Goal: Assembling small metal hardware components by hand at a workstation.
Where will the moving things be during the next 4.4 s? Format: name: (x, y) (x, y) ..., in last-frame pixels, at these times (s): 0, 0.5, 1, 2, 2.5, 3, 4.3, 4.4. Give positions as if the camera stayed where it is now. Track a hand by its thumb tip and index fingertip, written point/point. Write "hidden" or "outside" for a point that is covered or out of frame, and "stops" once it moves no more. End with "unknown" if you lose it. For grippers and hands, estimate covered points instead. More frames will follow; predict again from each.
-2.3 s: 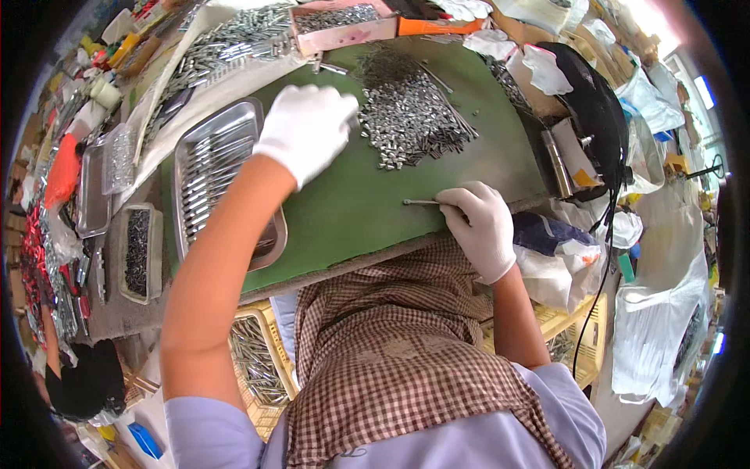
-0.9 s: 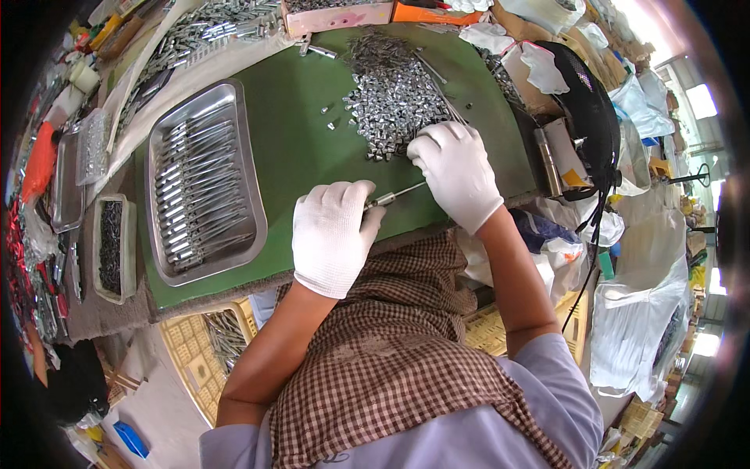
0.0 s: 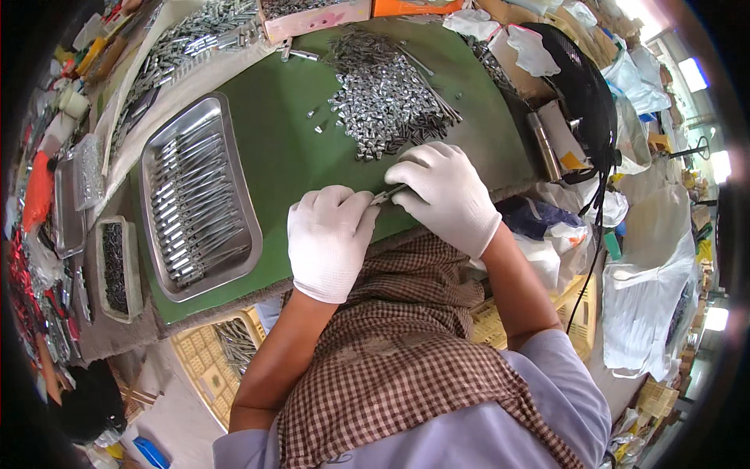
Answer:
thin metal rod: (397, 189) (389, 195) (389, 197) (387, 200) (196, 151) hidden hidden hidden
thin metal rod: (416, 60) (416, 60) (416, 60) (416, 60) (440, 65) (446, 154) (405, 192) (405, 191)
metal sleeve: (380, 198) (375, 200) (372, 201) (344, 210) hidden hidden hidden hidden
metal sleeve: (305, 55) (305, 55) (305, 55) (305, 55) (305, 55) (305, 55) (387, 200) (386, 197)
left hand: (367, 209)/(365, 201) (363, 211)/(362, 202) (358, 214)/(357, 201) (336, 216)/(332, 204) (168, 179)/(168, 173) (249, 87)/(254, 88) (376, 214)/(374, 200) (376, 210)/(374, 198)
right hand: (396, 196)/(393, 184) (396, 195)/(394, 190) (394, 196)/(390, 189) (440, 77)/(441, 76) (461, 60)/(465, 56) (461, 149)/(454, 137) (422, 191)/(414, 184) (422, 190)/(415, 183)

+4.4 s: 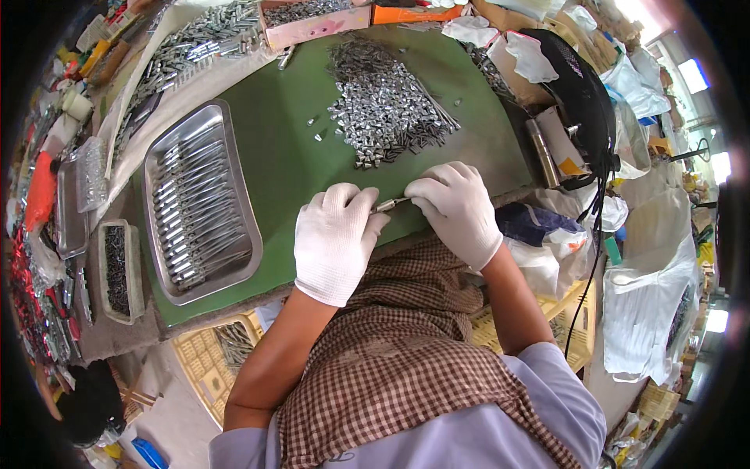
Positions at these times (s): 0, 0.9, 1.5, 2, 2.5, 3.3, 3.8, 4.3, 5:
steel cylinder tool: (541, 152) (541, 152) (541, 152) (541, 152) (411, 202) (496, 167) (536, 151) stops
thin metal rod: (403, 199) (402, 196) (410, 192) (416, 189) (417, 189) (413, 202) (194, 142) hidden hidden
metal sleeve: (286, 57) (286, 57) (286, 57) (286, 57) (286, 57) (286, 57) (286, 57) (286, 57) (336, 132)
left hand: (375, 218)/(373, 205) (374, 217)/(374, 209) (373, 219)/(365, 213) (372, 217)/(369, 209) (372, 213)/(370, 208) (390, 212)/(385, 205) (169, 174)/(168, 166) (231, 92)/(232, 87) (339, 174)/(346, 162)
right hand: (420, 198)/(414, 191) (416, 181)/(404, 173) (393, 210)/(392, 205) (461, 175)/(456, 149) (441, 231)/(437, 181) (492, 127)/(499, 113) (453, 105)/(459, 101) (457, 179)/(454, 169) (438, 203)/(422, 190)

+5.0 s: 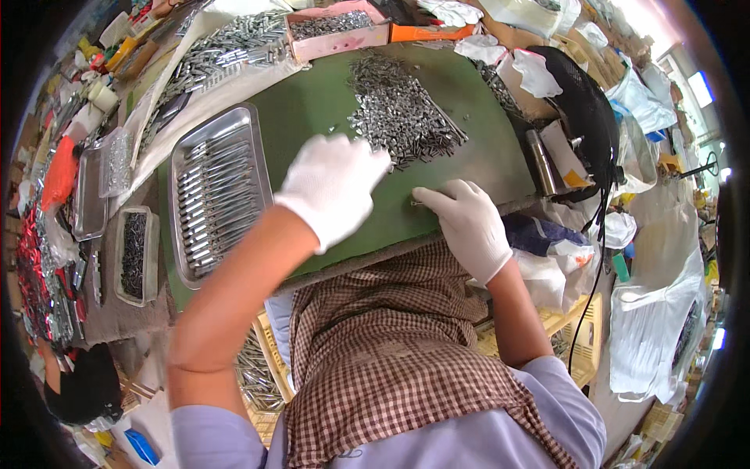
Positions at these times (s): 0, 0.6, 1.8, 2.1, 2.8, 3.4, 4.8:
steel cylinder tool: (540, 162) (540, 162) (540, 162) (540, 162) (540, 162) (540, 162) (531, 145)
metal sleeve: (349, 141) (394, 215) (403, 213) stops
left hand: (352, 179)/(359, 168) (377, 221)/(380, 212) (395, 221)/(394, 214) (394, 220)/(394, 213) (395, 221)/(395, 214) (394, 222)/(393, 214) (396, 219)/(397, 210)
right hand: (444, 209)/(429, 196) (437, 208)/(433, 202) (429, 183)/(428, 175) (437, 187)/(435, 179) (407, 172)/(408, 168) (418, 211)/(408, 199) (522, 156)/(548, 124)

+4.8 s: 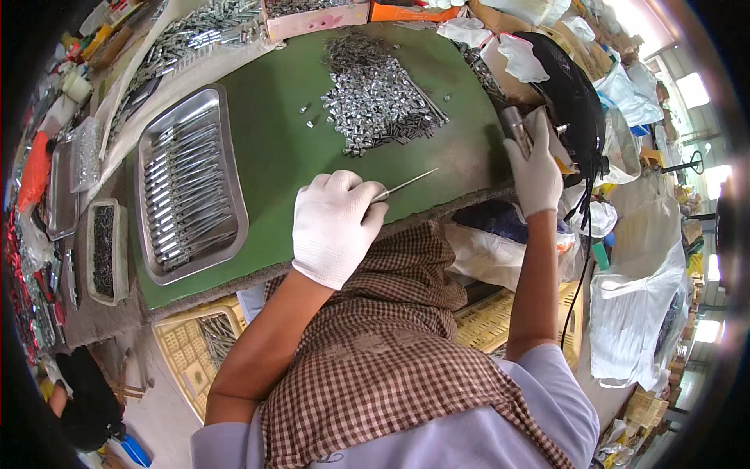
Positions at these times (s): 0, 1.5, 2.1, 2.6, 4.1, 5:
thin metal rod: (411, 182) (185, 146) hidden hidden hidden hidden
thin metal rod: hidden hidden (444, 90) (431, 137) (428, 133) (427, 132)
left hand: (375, 205)/(376, 195) (155, 150)/(159, 143) (272, 94)/(274, 88) (267, 35)/(258, 26) (270, 108)/(273, 86) (281, 101)/(276, 80)
right hand: (507, 144)/(536, 112) (427, 136)/(430, 132) (458, 111)/(464, 109) (452, 165)/(450, 151) stops

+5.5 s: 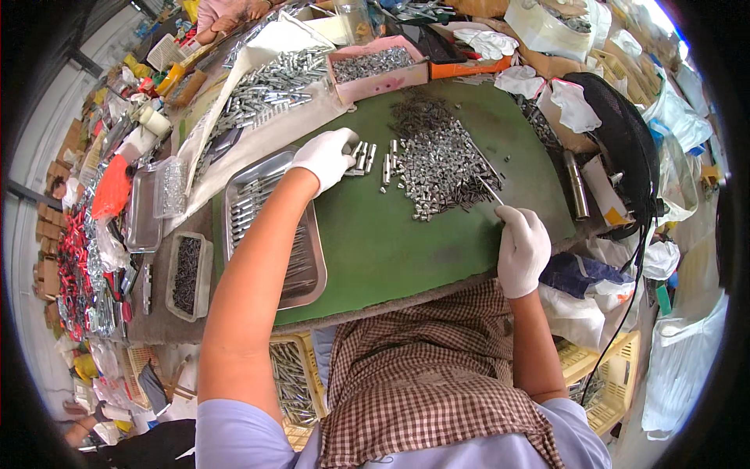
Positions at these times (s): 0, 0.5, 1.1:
left hand: (352, 161)/(350, 142) (370, 170)/(353, 164) (419, 227)/(412, 217)
right hand: (509, 225)/(502, 211) (510, 225)/(503, 210) (476, 231)/(473, 205)

